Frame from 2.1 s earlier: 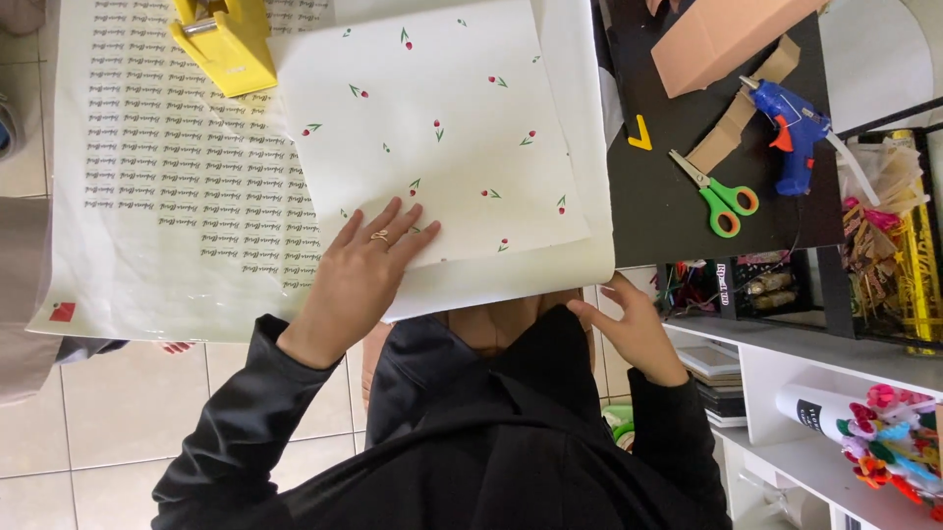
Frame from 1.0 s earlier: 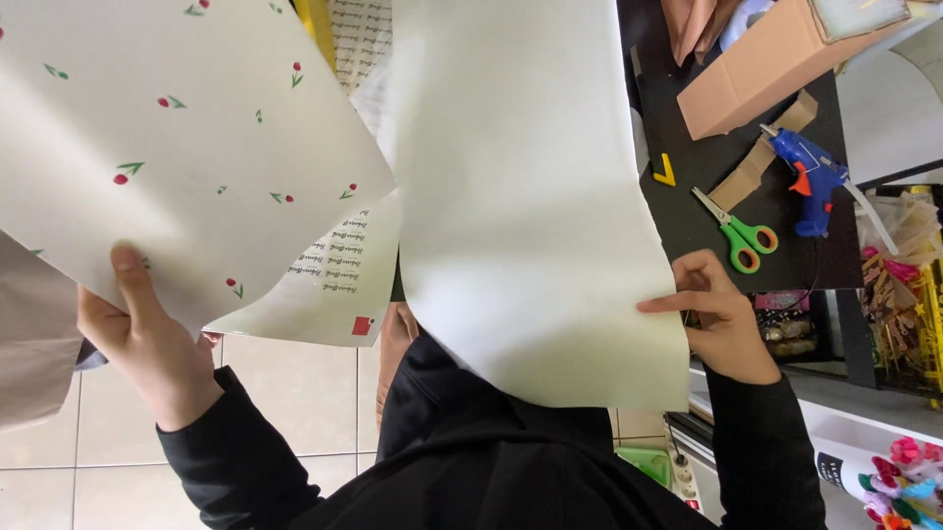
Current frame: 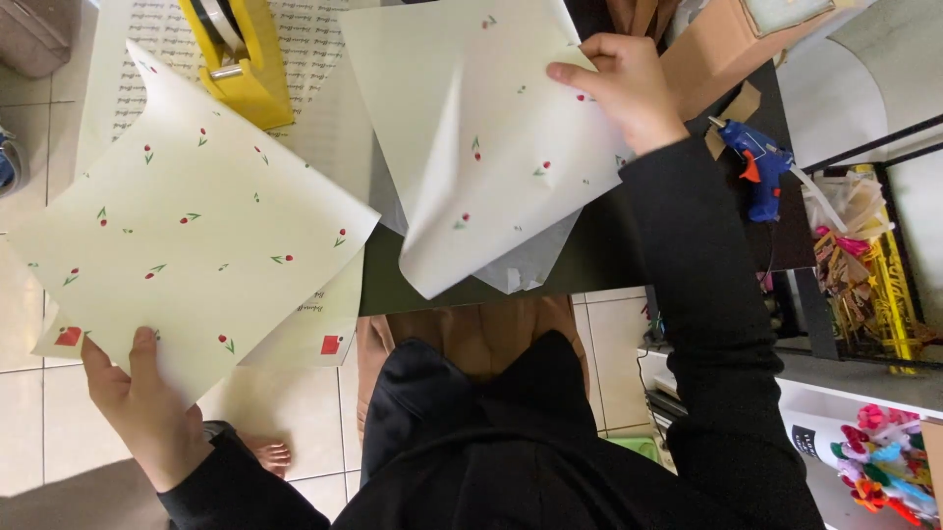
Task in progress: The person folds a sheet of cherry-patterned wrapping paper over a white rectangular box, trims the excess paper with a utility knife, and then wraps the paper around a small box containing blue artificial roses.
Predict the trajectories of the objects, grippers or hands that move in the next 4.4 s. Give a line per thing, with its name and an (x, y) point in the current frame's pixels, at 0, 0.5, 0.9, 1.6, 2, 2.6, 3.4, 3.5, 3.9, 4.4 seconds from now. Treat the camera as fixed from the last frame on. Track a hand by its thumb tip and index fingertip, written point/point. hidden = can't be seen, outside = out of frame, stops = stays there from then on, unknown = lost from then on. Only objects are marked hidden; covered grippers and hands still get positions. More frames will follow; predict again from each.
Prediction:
square cherry-patterned wrapping sheet: (192, 228) (196, 233) (173, 240) (171, 296) (248, 230) (392, 207) (446, 197) (446, 197) (444, 198) (464, 211)
long cherry-patterned wrapping sheet: (479, 132) (461, 114) (453, 122) (436, 141) (457, 24) stops
left hand: (142, 336)/(108, 303) (154, 336)/(126, 308) (119, 348)/(84, 317) (49, 362)/(40, 353) (107, 182)/(161, 141) (298, 245)/(286, 211) (337, 274)/(322, 241) (344, 268)/(323, 229) (355, 266)/(317, 225) (417, 276)/(396, 234)
right hand: (548, 71)/(565, 73) (540, 55)/(559, 54) unknown

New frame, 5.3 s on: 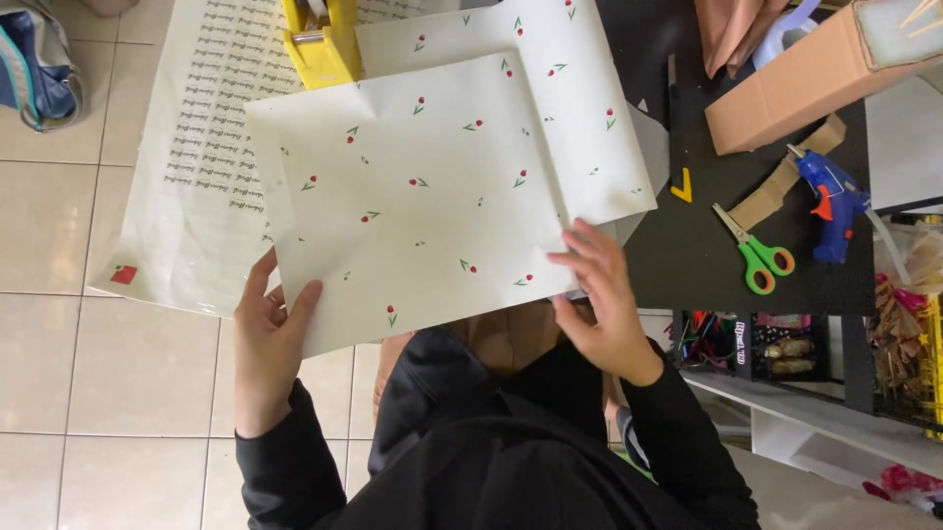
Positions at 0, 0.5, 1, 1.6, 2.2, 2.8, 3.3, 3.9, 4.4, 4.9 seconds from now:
square cherry-patterned wrapping sheet: (413, 199) (469, 183) (547, 160) (553, 147) (484, 203) (503, 132) (486, 155) (492, 191) (352, 172) (398, 168)
white sheet with faint print: (265, 162) (290, 205) (335, 212) (299, 212) stops
left hand: (309, 283)/(279, 245) (288, 282)/(264, 247) (232, 270)/(190, 240) (349, 300)/(346, 273) (434, 334)/(413, 358) (418, 346)/(404, 274) (406, 307)/(347, 260) (425, 314)/(411, 271) (425, 305)/(397, 266) (346, 321)/(354, 305)
right hand: (558, 292)/(550, 255) (603, 244)/(620, 233) (669, 228)/(691, 228) (674, 246)/(721, 230) (513, 348)/(516, 320) (670, 166)/(693, 117) (604, 262)/(653, 238) (595, 290)/(652, 256) (278, 400)/(292, 387) (406, 379)/(383, 309)

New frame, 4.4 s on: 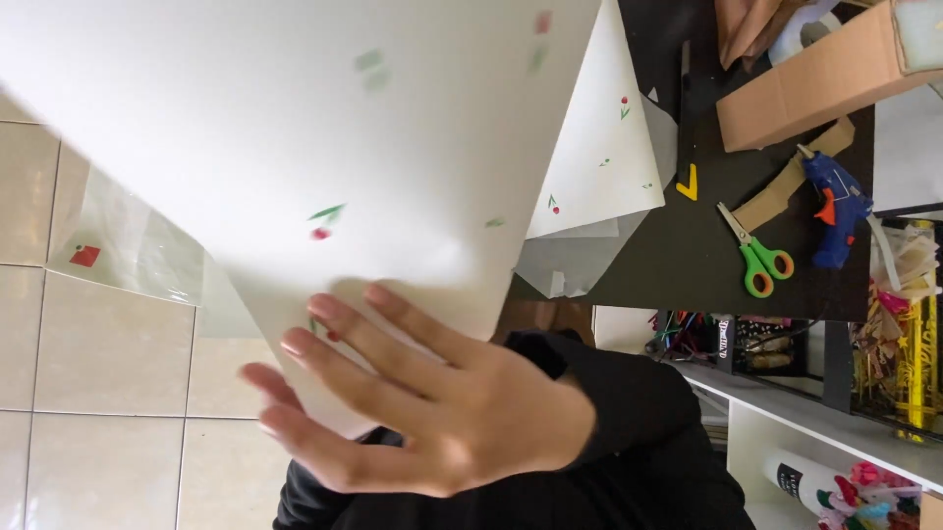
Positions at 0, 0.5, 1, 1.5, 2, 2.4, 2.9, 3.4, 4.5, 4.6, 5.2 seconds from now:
square cherry-patterned wrapping sheet: (346, 162) (395, 156) (432, 199) (454, 188) (454, 196) (469, 210) (509, 220) (508, 224) (532, 181) (532, 175) (531, 160)
left hand: (422, 305)/(393, 263) (335, 318)/(344, 300) (379, 321)/(275, 246) (358, 311)/(303, 269) (411, 272)/(391, 241) (382, 307)/(319, 277) (400, 322)/(326, 269) (391, 311)/(364, 284) (483, 285)/(457, 246) (480, 287)/(447, 249) (454, 268)/(407, 232)
right hand: (262, 414)/(280, 416) (400, 386)/(379, 314) (567, 275)/(599, 226) (582, 287)/(621, 253) (552, 271)/(569, 234) (562, 306)/(589, 269) (581, 315)/(637, 284) (613, 319)/(630, 302) (599, 303)/(608, 265) (579, 296)/(602, 266) (595, 274)/(624, 247)

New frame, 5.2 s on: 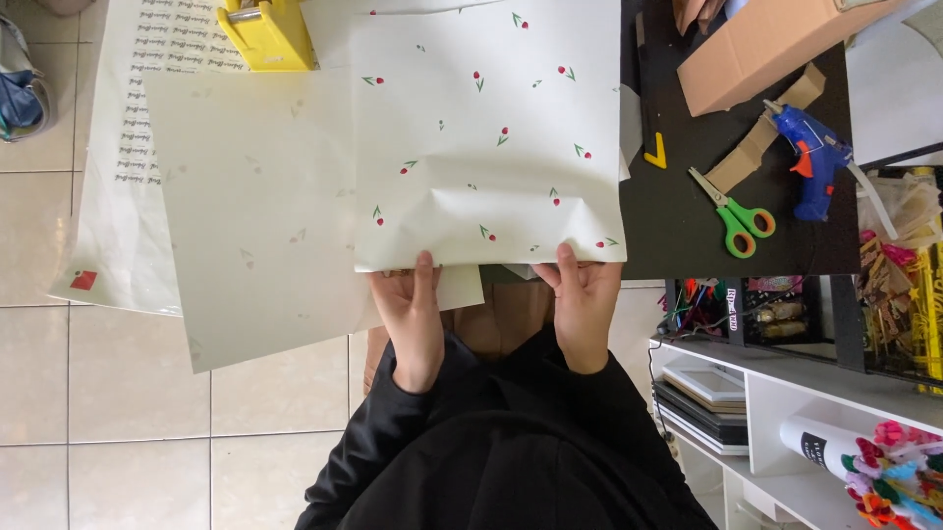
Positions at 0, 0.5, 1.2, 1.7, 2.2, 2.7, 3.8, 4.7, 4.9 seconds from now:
square cherry-patterned wrapping sheet: (489, 140) (494, 142) (507, 143) (503, 141) (497, 143) (505, 144) (492, 128) (470, 142) (481, 143)
left hand: (425, 253)/(378, 223) (438, 271)/(386, 230) (472, 253)/(464, 228) (461, 262)/(452, 253) (445, 266)/(428, 231) (448, 261)/(461, 260) (438, 267)/(381, 228) (479, 292)/(506, 206) (474, 286)/(499, 206)
right hand: (567, 247)/(595, 218) (571, 260)/(587, 248) (544, 263)/(581, 243) (550, 264)/(592, 236) (554, 262)/(606, 226) (553, 263)/(606, 226) (569, 233)/(600, 200) (526, 279)/(513, 228) (530, 279)/(508, 224)

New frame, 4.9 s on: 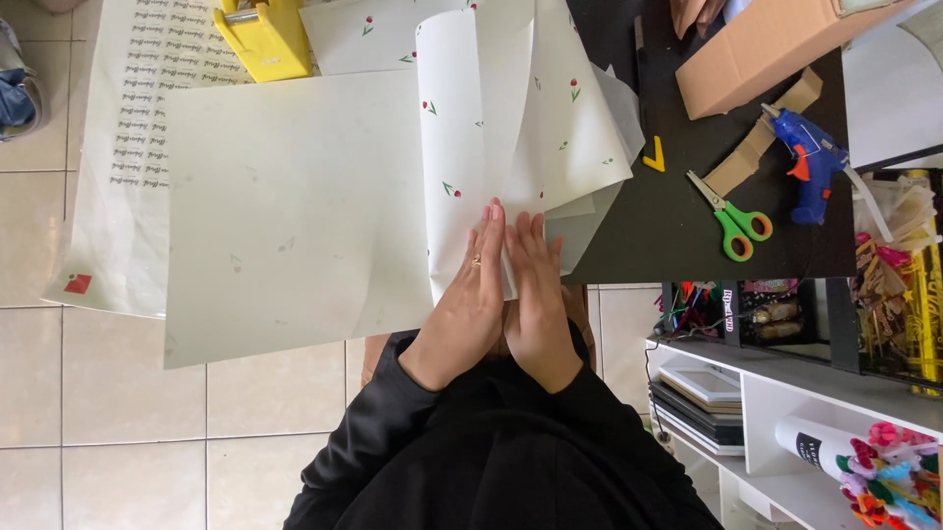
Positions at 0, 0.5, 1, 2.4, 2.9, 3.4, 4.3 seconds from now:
square cherry-patterned wrapping sheet: (479, 147) (474, 150) (467, 152) (491, 134) (488, 144) (497, 140) (489, 135)
left hand: (473, 290)/(497, 210) (466, 288)/(482, 203) (471, 293)/(462, 198) (465, 240)/(456, 233) (479, 241)/(460, 228) (492, 254)/(470, 232) (506, 253)/(489, 259)
right hand: (529, 283)/(506, 228) (512, 279)/(493, 235) (485, 288)/(485, 237) (505, 255)/(517, 219) (510, 244)/(519, 208) (509, 253)/(519, 221) (500, 263)/(521, 235)

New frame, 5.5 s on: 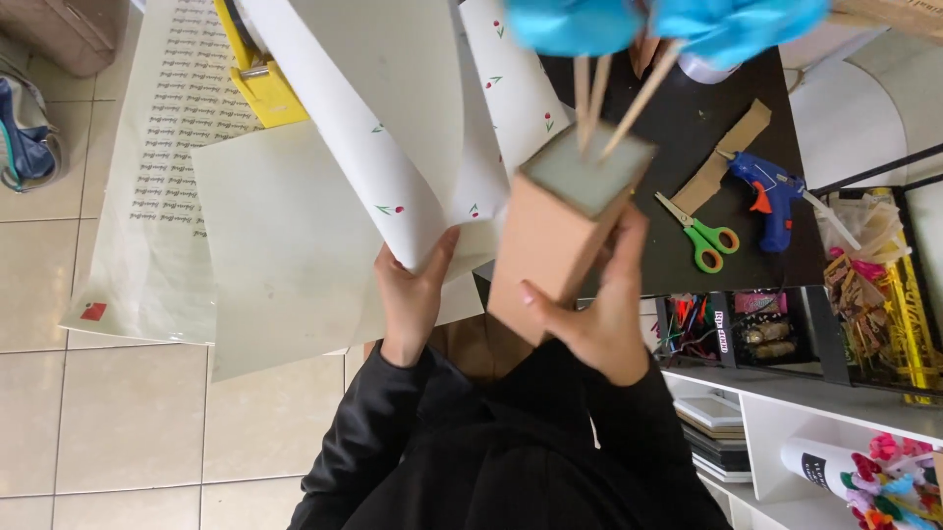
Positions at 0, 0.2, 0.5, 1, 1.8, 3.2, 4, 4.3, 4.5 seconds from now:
square cherry-patterned wrapping sheet: (390, 110) (382, 142) (402, 158) (334, 150) (415, 172) (418, 173) (402, 261) (453, 196) (423, 181)
cardboard box with blue roses: (567, 221) (501, 239) (504, 255) (506, 282) (497, 317) (499, 320) (495, 349) (511, 297) (498, 277)
left hand: (456, 237)/(436, 223) (466, 254)/(453, 242) (459, 270)/(460, 258) (472, 339)/(468, 272) (469, 367)/(468, 295) (443, 332)/(433, 257) (326, 266)/(419, 215) (416, 334)/(442, 236) (479, 321)/(433, 219)
right hand: (525, 287)/(609, 196) (464, 310)/(543, 226) (456, 335)/(549, 241) (450, 335)/(563, 267) (499, 379)/(532, 287) (518, 366)/(532, 323) (521, 394)/(530, 267) (526, 353)/(564, 234) (504, 324)/(586, 221)

